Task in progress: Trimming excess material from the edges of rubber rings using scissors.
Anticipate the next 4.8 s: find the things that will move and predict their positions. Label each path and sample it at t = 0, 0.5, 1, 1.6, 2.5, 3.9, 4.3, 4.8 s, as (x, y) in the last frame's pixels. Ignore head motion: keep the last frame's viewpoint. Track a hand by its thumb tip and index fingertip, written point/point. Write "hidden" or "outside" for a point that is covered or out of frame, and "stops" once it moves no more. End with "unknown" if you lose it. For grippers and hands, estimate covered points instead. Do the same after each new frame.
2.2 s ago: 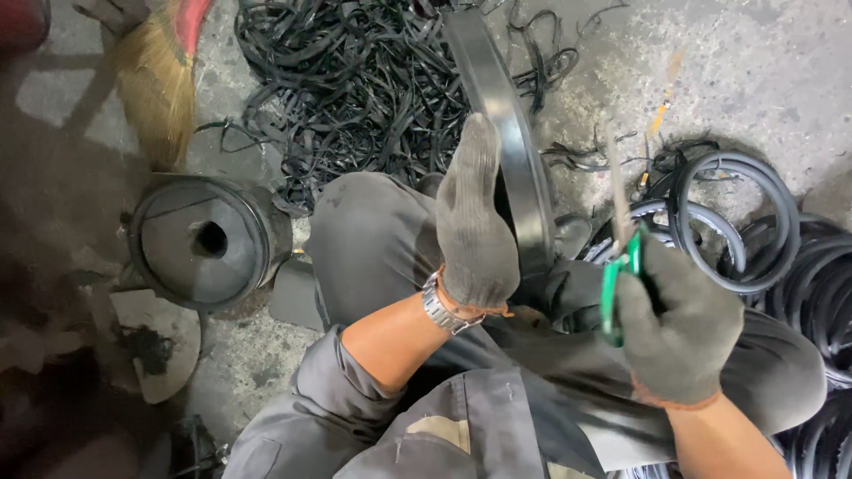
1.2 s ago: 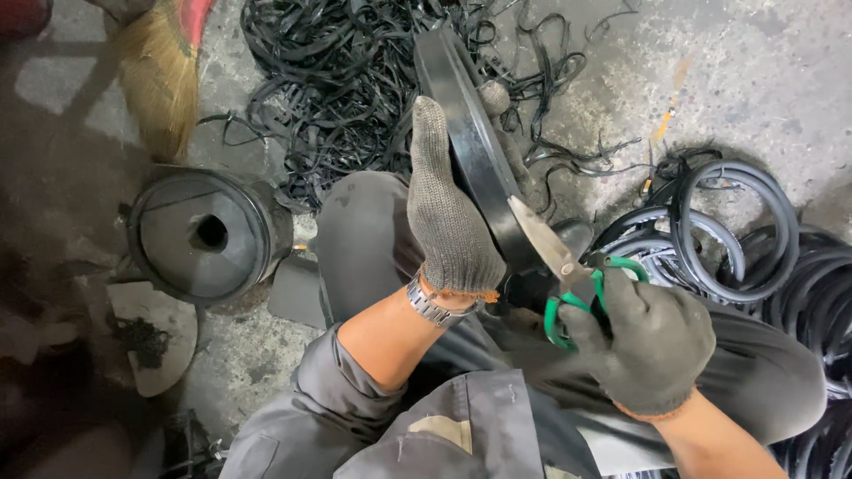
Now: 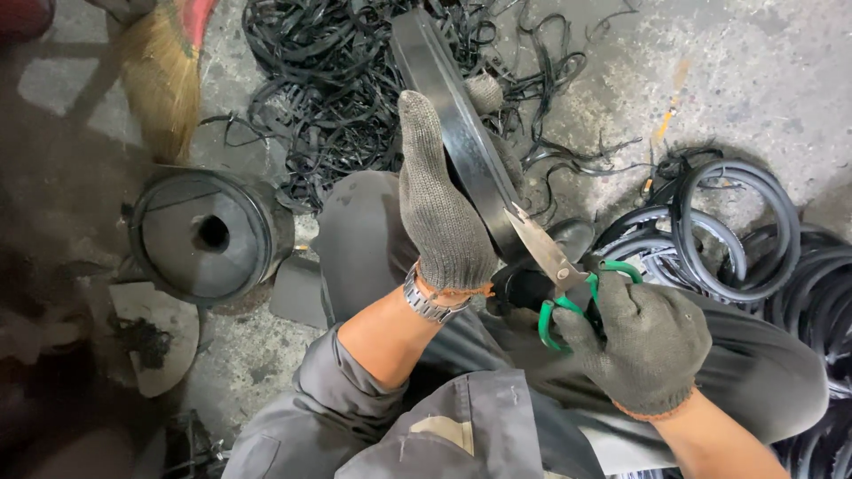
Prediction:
wide black rubber ring: (462, 136) (462, 130) (485, 132) (498, 136) (464, 136) (460, 132) (474, 139) (472, 135)
green-handled scissors: (566, 275) (565, 277) (576, 272) (588, 272) (579, 264) (560, 270) stops
left hand: (408, 108)/(484, 102) (415, 117)/(483, 104) (458, 143)/(493, 121) (449, 112)/(512, 113) (413, 100)/(473, 86) (407, 106)/(478, 85) (424, 112)/(498, 99) (427, 125)/(478, 110)
right hand: (554, 308)/(599, 283) (553, 306)/(598, 289) (560, 309)/(610, 300) (588, 310)/(612, 268) (576, 296)/(602, 257) (553, 309)/(586, 270) (549, 313)/(586, 272) (556, 305)/(595, 280)

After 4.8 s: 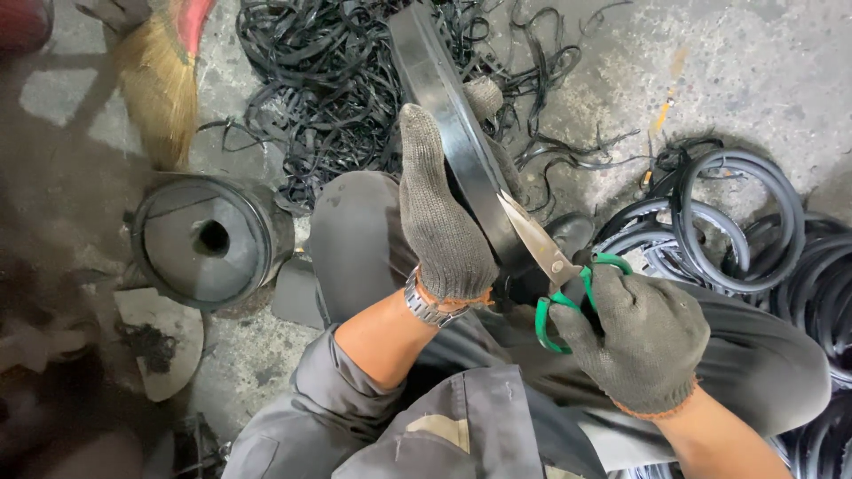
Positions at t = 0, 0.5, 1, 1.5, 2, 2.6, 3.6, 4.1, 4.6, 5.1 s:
wide black rubber ring: (461, 136) (459, 128) (477, 133) (466, 136) (468, 126) (470, 136) (462, 130) (467, 127) (450, 122) (463, 124)
green-handled scissors: (560, 270) (583, 256) (566, 264) (564, 268) (601, 245) (561, 266) (567, 261) (557, 259) (555, 261) (570, 255)
left hand: (415, 127)/(466, 111) (418, 113)/(471, 100) (433, 126)/(493, 126) (426, 136)/(476, 126) (433, 134)/(470, 114) (415, 108)/(470, 83) (412, 113)/(468, 94) (428, 132)/(485, 114) (428, 157)/(440, 131) (429, 144)/(457, 122)
right hand: (552, 304)/(591, 278) (584, 299)/(605, 246) (553, 310)/(590, 261) (554, 308)/(591, 265) (601, 281)/(614, 254) (561, 308)/(596, 256) (564, 306)/(599, 250) (549, 308)/(580, 254) (543, 299)/(576, 275) (567, 290)/(597, 253)

